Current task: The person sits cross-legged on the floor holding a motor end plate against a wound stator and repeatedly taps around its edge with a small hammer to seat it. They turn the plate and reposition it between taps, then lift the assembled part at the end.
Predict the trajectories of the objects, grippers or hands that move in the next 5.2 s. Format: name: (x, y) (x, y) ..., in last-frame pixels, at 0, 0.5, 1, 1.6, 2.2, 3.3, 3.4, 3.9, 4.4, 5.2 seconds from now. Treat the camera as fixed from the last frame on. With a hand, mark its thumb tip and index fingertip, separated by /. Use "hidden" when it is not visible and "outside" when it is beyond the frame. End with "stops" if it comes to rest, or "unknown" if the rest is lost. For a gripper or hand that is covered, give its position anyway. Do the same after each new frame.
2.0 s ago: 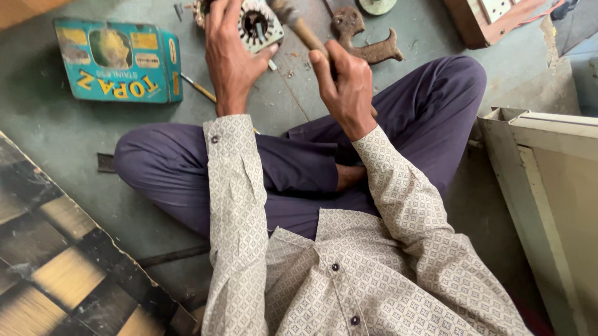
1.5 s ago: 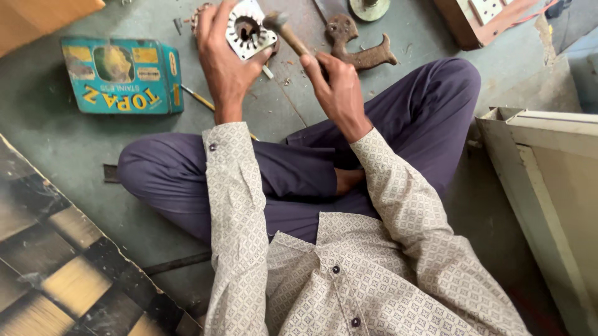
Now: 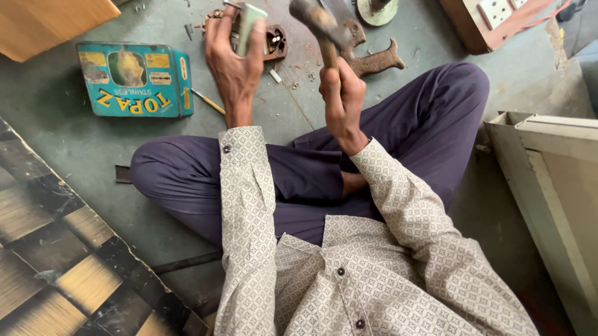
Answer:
small wooden-handled hammer: (330, 58) (329, 42) (308, 66) (317, 57) (323, 53) (298, 67) (292, 73) (288, 76) (311, 57) (335, 50)
square slotted metal stator core: (249, 30) (257, 43) (259, 43) (259, 43) (259, 43) (204, 33) (211, 28) (218, 28) (234, 35) (261, 47)
left hand: (259, 30)/(238, 10) (276, 59)/(256, 18) (245, 22)/(241, 15) (225, 28)/(234, 29) (196, 37)/(192, 38) (235, 36)/(175, 17) (242, 32)/(184, 14) (248, 27)/(187, 7) (260, 40)/(210, 7) (268, 70)/(253, 22)
right hand: (333, 71)/(326, 84) (332, 52)/(325, 73) (310, 72)/(321, 83) (321, 62)/(325, 85) (326, 57)/(325, 84) (304, 71)/(305, 91) (296, 78)/(300, 96) (294, 81)/(299, 99) (316, 63)/(311, 86) (339, 51)/(328, 75)

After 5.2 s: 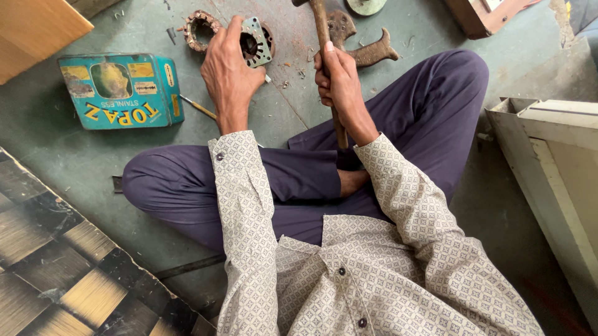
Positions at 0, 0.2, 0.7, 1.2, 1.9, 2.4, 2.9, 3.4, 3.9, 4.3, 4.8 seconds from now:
small wooden-handled hammer: (325, 42) (323, 44) (322, 43) (321, 43) (320, 43) (320, 43) (319, 43) (319, 43) (319, 43) (310, 51) (311, 49)
small metal pin punch: hidden hidden hidden (235, 22) (253, 35) (255, 35) (254, 33) (255, 34) (256, 34) (256, 39) (248, 31)
left hand: (259, 66)/(238, 18) (256, 67)/(242, 18) (263, 64)/(235, 12) (238, 30)/(236, 9) (258, 35)/(253, 29) (260, 35)/(255, 29) (260, 35)/(255, 25) (260, 35)/(255, 27) (261, 35)/(256, 27) (263, 40)/(256, 31) (258, 34)/(252, 30)
right hand: (330, 43)/(320, 69) (327, 44)/(318, 70) (327, 44)/(318, 70) (327, 44)/(318, 70) (325, 43)/(316, 70) (325, 44)/(316, 70) (324, 43)/(315, 70) (324, 43)/(315, 70) (324, 43)/(315, 69) (313, 57)/(316, 77) (314, 54)/(316, 76)

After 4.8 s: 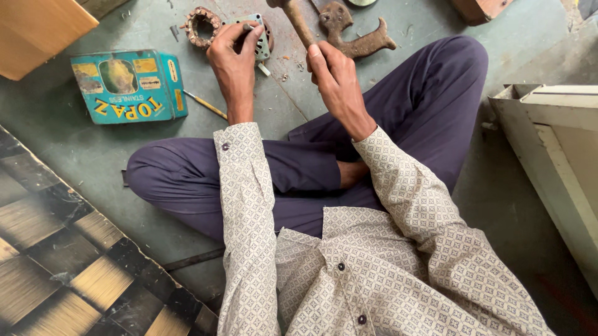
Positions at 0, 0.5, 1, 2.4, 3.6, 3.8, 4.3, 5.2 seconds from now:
small wooden-handled hammer: (309, 42) (303, 45) (304, 45) (305, 50) (302, 53) (310, 53) (304, 53) (299, 51)
left hand: (258, 30)/(253, 26) (256, 31)/(249, 30) (258, 30)/(252, 28) (274, 24)/(264, 16) (269, 30)/(259, 24) (269, 31)/(259, 25) (277, 43)/(246, 3) (274, 54)/(237, 11)
right hand: (312, 46)/(316, 69) (309, 47)/(311, 71) (309, 47)/(311, 71) (309, 53)/(322, 67) (306, 61)/(320, 72) (306, 58)/(319, 67) stops

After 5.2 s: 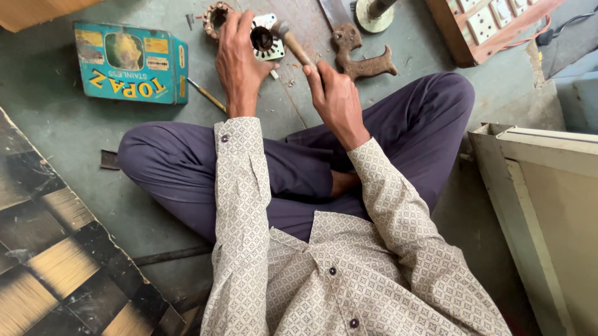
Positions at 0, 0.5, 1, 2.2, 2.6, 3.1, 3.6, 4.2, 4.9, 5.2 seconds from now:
small wooden-handled hammer: (307, 63) (334, 57) (324, 58) (354, 52) (325, 58) (360, 46) (344, 48) (326, 57) (326, 69) (300, 69)
square slotted metal stator core: (262, 38) (263, 32) (265, 33) (275, 37) (271, 36) (274, 37) (265, 40) (272, 41) (251, 38) (260, 42)
left hand: (279, 63)/(252, 16) (283, 56)/(250, 5) (283, 52)/(252, 2) (292, 54)/(260, 7) (288, 54)/(258, 10) (293, 50)/(261, 7) (285, 60)/(253, 13) (284, 36)/(270, 23) (208, 20)/outside (215, 19)/(272, 4)
right hand: (310, 69)/(322, 83) (332, 61)/(332, 75) (329, 63)/(335, 79) (347, 62)/(339, 72) (336, 65)/(336, 80) (358, 58)/(348, 71) (349, 56)/(341, 80) (330, 62)/(327, 87) (331, 77)/(323, 89) (306, 82)/(313, 85)

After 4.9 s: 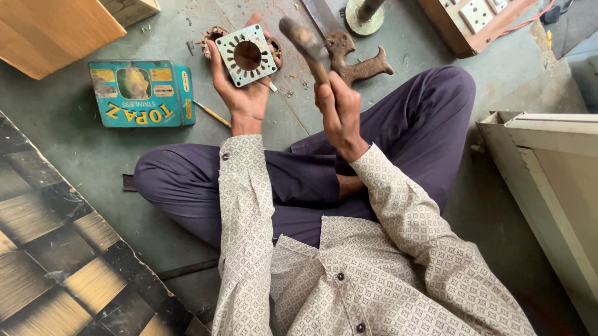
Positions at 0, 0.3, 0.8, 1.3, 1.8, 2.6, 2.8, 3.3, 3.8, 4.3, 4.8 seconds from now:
small wooden-handled hammer: (321, 77) (296, 80) (309, 75) (335, 59) (315, 63) (321, 58) (320, 59) (322, 60) (321, 62) stops
square slotted metal stator core: (247, 56) (256, 59) (252, 59) (265, 58) (262, 60) (255, 58) (256, 58) (259, 59) stops
left hand: (206, 45)/(251, 15) (213, 42)/(265, 21) (230, 40)/(243, 37) (257, 40)/(251, 33) (197, 56)/(205, 50) (268, 75)/(243, 39) (264, 79)/(248, 37) (246, 53)/(250, 39) (264, 46)/(259, 38) stops
right hand: (326, 84)/(321, 96) (303, 91)/(311, 93) (313, 80)/(313, 95) (338, 68)/(328, 87) (320, 68)/(315, 90) (327, 63)/(319, 86) (325, 64)/(318, 88) (327, 65)/(320, 88) (326, 68)/(321, 90) stops

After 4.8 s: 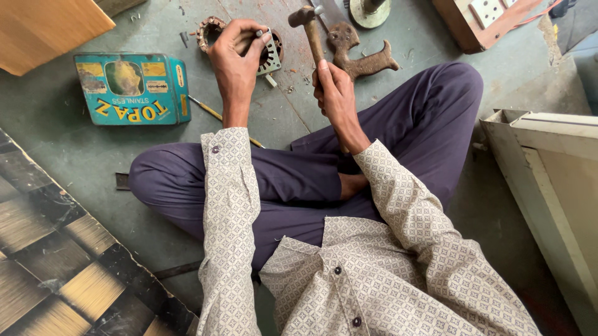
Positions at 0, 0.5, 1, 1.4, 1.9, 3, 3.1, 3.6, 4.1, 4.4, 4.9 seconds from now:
small wooden-handled hammer: (319, 57) (304, 64) (299, 66) (307, 65) (320, 57) (309, 72) (305, 66) (311, 73) (309, 64) (303, 60) (309, 59)
small metal pin punch: (260, 35) (261, 36) (258, 33) (256, 31) (257, 30) hidden hidden hidden (264, 31) (237, 25) (251, 26)
left hand: (266, 35)/(260, 29) (269, 39)/(262, 32) (265, 38)/(260, 30) (264, 34)/(260, 28) (266, 33)/(260, 31) (266, 41)/(257, 33) (267, 43)/(257, 35) (269, 41)/(259, 34) (268, 35)/(256, 31) (246, 24)/(237, 26) (257, 28)/(247, 27)
right hand: (323, 62)/(318, 86) (306, 70)/(316, 82) (301, 75)/(312, 84) (307, 71)/(318, 85) (321, 61)/(326, 83) (303, 74)/(317, 83) (303, 73)/(315, 83) (302, 74)/(317, 83) (309, 70)/(321, 85) (305, 65)/(317, 83) (311, 63)/(318, 83)

